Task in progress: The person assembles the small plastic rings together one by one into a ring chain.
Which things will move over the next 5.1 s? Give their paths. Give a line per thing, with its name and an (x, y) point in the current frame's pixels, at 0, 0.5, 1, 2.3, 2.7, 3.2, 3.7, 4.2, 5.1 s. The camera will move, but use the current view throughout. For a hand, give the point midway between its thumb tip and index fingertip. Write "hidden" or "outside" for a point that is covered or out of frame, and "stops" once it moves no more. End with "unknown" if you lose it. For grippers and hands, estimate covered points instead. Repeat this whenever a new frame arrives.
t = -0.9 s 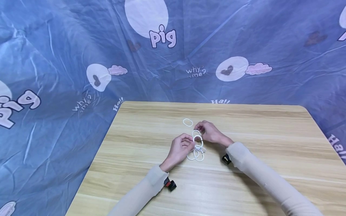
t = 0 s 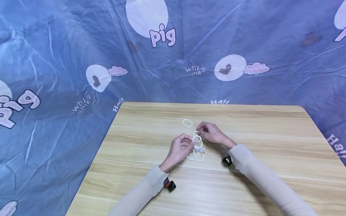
white plastic ring: (197, 136) (200, 135) (206, 133) (205, 133) (202, 134) (201, 134) (201, 135) (200, 134) (201, 132)
right hand: (202, 132) (207, 133) (215, 131) (212, 132) (209, 133) (208, 133) (209, 133) (208, 133) (209, 129)

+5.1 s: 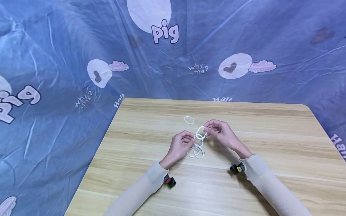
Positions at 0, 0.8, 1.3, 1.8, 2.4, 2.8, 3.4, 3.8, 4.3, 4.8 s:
white plastic ring: (201, 133) (201, 133) (200, 134) (201, 136) (197, 139) stops
left hand: (198, 140) (198, 139) (199, 132) (201, 135) (197, 139) stops
right hand: (209, 130) (208, 129) (206, 130) (206, 133) (204, 133) (202, 131) (201, 126) (196, 121) (190, 121) (192, 124)

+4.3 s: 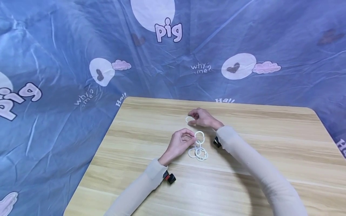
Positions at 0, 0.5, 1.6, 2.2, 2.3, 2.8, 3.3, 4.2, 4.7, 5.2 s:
white plastic ring: (190, 121) (192, 123) (198, 126) (200, 127) (201, 126) (205, 125) (208, 128) (211, 124) (208, 128) (204, 131)
right hand: (192, 120) (195, 123) (199, 124) (204, 123) (205, 122) (209, 121) (213, 123) (217, 120) (214, 125) (211, 128)

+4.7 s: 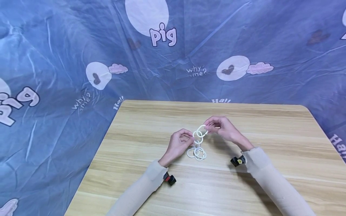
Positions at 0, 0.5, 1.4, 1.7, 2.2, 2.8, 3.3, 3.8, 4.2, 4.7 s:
white plastic ring: (198, 137) (196, 139) (198, 138) (199, 137) (198, 138) (200, 140) (202, 141) (206, 141) (209, 140) (213, 137)
white plastic ring: (202, 131) (199, 134) (197, 134) (199, 131) (202, 129) (202, 130) (204, 131) (209, 131) (213, 131) (218, 128)
left hand: (197, 139) (196, 140) (197, 139) (198, 137) (197, 137) (196, 141) (195, 152) (194, 153) (192, 154) (190, 155)
right hand: (209, 128) (206, 131) (205, 131) (206, 129) (209, 125) (209, 127) (212, 127) (217, 127) (221, 128) (227, 126)

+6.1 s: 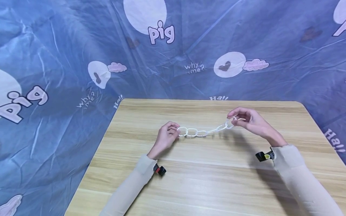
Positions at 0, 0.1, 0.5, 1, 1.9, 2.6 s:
chain of white plastic rings: (207, 132) (207, 131) (204, 125) (202, 123) stops
white plastic ring: (222, 127) (222, 127) (220, 123) (218, 122) (216, 123) (213, 124)
white plastic ring: (231, 122) (231, 122) (231, 121) (229, 121) (225, 122) (223, 122)
left hand: (183, 131) (182, 129) (178, 125) (176, 122) stops

